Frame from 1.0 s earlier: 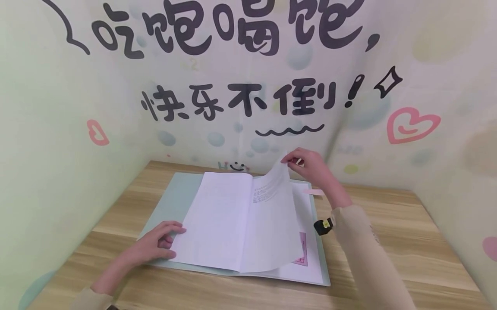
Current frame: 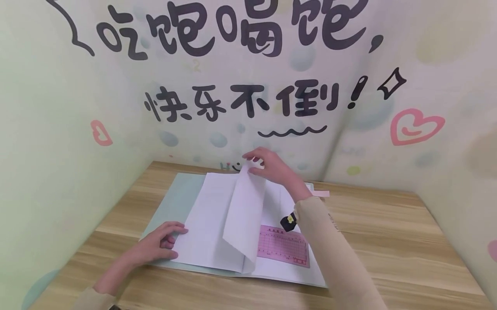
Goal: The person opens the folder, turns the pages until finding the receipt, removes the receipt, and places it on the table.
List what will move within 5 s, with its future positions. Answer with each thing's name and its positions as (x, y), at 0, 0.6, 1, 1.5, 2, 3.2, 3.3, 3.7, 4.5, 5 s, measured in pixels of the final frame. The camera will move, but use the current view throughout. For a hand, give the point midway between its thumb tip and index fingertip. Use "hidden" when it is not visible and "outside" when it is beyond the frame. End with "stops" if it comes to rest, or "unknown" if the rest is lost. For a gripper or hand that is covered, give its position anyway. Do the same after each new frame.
white page with printed text: (245, 217) (225, 217) (216, 219) stops
right hand: (246, 163) (226, 167) (216, 170) (208, 178) (207, 186) (207, 200) (207, 203) (207, 204) (208, 204) (215, 192)

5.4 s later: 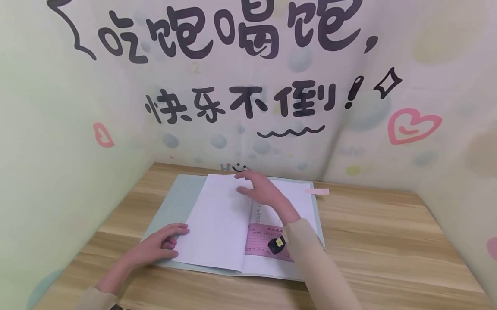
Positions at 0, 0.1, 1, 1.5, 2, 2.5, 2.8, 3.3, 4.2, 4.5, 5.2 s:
right hand: (235, 183) (241, 183) (280, 200) (291, 215) (301, 232) (300, 245) (300, 248) (299, 248) (299, 246) (299, 244) (302, 237)

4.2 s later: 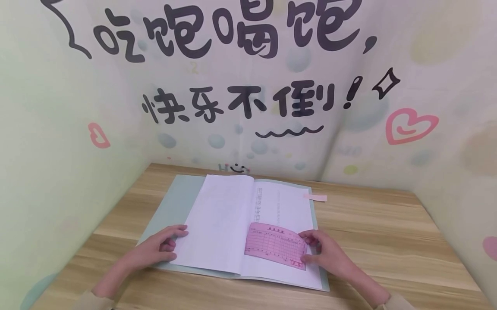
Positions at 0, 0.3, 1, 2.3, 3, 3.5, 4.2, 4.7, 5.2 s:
pink paper receipt: (276, 245) (276, 245) (277, 243) (283, 243) (322, 231) (349, 224) (359, 224) stops
right hand: (299, 246) (298, 245) (302, 238) (311, 230) (349, 218) (373, 214) (380, 216) (377, 220) (376, 223)

